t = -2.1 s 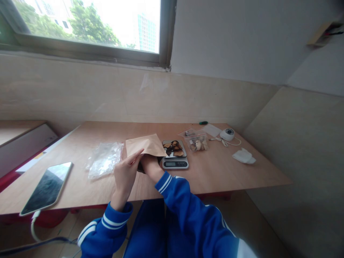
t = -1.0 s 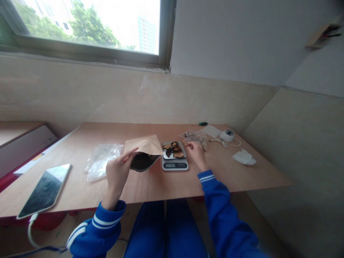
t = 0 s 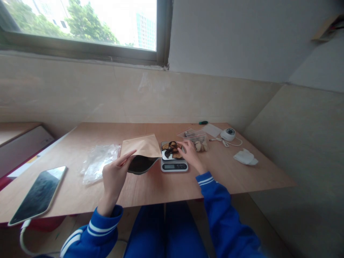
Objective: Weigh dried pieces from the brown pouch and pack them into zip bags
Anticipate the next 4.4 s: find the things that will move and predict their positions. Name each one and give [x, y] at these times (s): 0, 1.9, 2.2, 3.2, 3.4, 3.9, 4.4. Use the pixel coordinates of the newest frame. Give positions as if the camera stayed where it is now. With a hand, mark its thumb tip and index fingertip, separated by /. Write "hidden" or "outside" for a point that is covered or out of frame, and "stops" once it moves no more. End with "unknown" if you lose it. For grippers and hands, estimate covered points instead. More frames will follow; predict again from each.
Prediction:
clear zip bag: hidden hidden [104, 160] [148, 157] [150, 156] stops
curled dried peel piece: [180, 146] hidden [201, 165] stops
left hand: [132, 157]/[132, 151] [114, 165]/[114, 160] [112, 166]/[112, 166] [137, 161]/[136, 161] [143, 159]/[141, 159] [149, 155]/[148, 155] [147, 155]/[146, 155]

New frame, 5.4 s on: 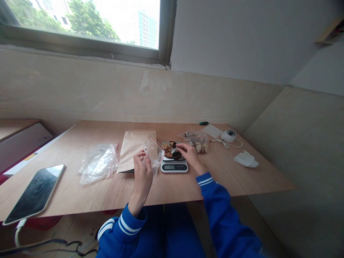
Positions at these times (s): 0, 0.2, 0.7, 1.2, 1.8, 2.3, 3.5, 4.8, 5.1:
bunch of dried peel pieces: [173, 151] [173, 152] [173, 151] [174, 148] [169, 150] [169, 148] [161, 152] [153, 160] [159, 158]
right hand: [178, 147]/[175, 145] [169, 140]/[168, 137] [172, 156]/[172, 147] [178, 146]/[175, 143] [163, 142]/[161, 138] [169, 148]/[166, 144] [171, 147]/[170, 142] [163, 143]/[161, 146] [169, 142]/[166, 143]

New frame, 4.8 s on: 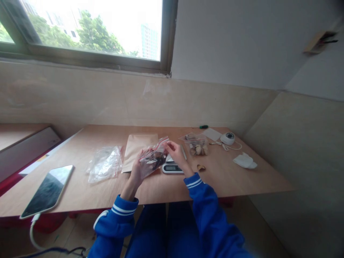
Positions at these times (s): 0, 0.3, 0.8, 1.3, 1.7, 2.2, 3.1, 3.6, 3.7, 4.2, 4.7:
clear zip bag: [153, 158] [161, 155] [163, 154] [167, 153] [165, 157] [166, 156] [167, 158] [168, 158] [168, 157] [164, 158] [167, 158]
bunch of dried peel pieces: [156, 159] [161, 158] [162, 157] [167, 157] [164, 160] [166, 159] [166, 160] [167, 160] [167, 160] [164, 161] [166, 163]
right hand: [164, 144]/[162, 147] [170, 143]/[167, 145] [175, 148]/[172, 148] [180, 146]/[178, 146] [178, 149]/[175, 149] [180, 148]/[179, 148] [181, 146]/[179, 149] [183, 146]/[181, 149] [183, 146]/[181, 150] [177, 148]/[176, 150] [177, 149]/[175, 151]

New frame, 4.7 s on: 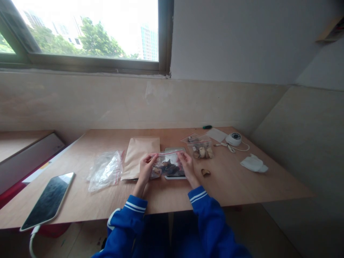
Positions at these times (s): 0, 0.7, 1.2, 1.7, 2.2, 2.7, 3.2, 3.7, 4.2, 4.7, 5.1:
left hand: [158, 156]/[158, 156] [156, 156]/[156, 158] [155, 156]/[156, 158] [156, 156]/[157, 158] [156, 157]/[155, 159] [158, 157]/[158, 158] [160, 160]/[158, 162] [162, 160]/[162, 160] [164, 161]/[163, 162] stops
right hand: [179, 153]/[178, 155] [180, 153]/[178, 155] [179, 154]/[176, 156] [179, 154]/[177, 155] [178, 154]/[176, 156] [177, 155]/[176, 157] [176, 156]/[175, 157] [173, 158]/[173, 160] [170, 159]/[170, 161] [169, 159]/[167, 160] [168, 159]/[167, 161]

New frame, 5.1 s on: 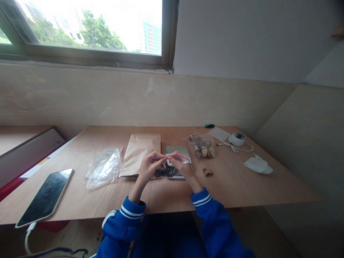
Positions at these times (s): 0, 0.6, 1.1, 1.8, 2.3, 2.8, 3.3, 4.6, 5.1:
brown paper pouch: [141, 153] [141, 153] [141, 153] [141, 153] [142, 154] [140, 158] [138, 160] [141, 155] [144, 154]
clear zip bag: [167, 168] [170, 170] [202, 151] [203, 149] [205, 152] stops
curled dried peel piece: [208, 172] [208, 172] [208, 172] [208, 172] [207, 175] [193, 173] [196, 171] [174, 153] [173, 152]
bunch of dried peel pieces: [167, 171] [169, 174] [205, 155] [204, 153] [206, 156] stops
left hand: [166, 158]/[166, 160] [158, 154]/[165, 163] [136, 153]/[154, 163] [129, 173]/[135, 158] [134, 171]/[140, 165] [129, 168]/[133, 164] [125, 166]/[130, 161] [130, 159]/[134, 155] [137, 162]/[141, 157]
right hand: [169, 157]/[167, 160] [187, 150]/[170, 163] [213, 136]/[206, 146] [200, 155]/[201, 148] [204, 175]/[200, 172] [195, 170]/[193, 167] [195, 174]/[194, 166] [177, 150]/[175, 143] unknown

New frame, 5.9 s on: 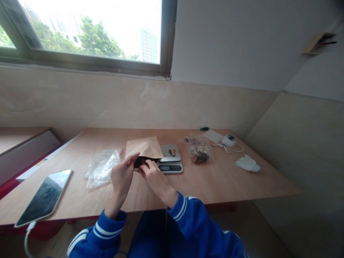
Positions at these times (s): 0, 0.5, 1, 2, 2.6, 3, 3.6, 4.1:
brown dried peel piece: [141, 167] [170, 154] [164, 156] stops
right hand: [142, 171]/[138, 169] [171, 157]/[169, 156] [174, 155]/[173, 151] [177, 155]/[175, 150] [177, 158]/[179, 151] [178, 158]/[179, 151] [143, 169]/[138, 164] [141, 161]/[134, 155]

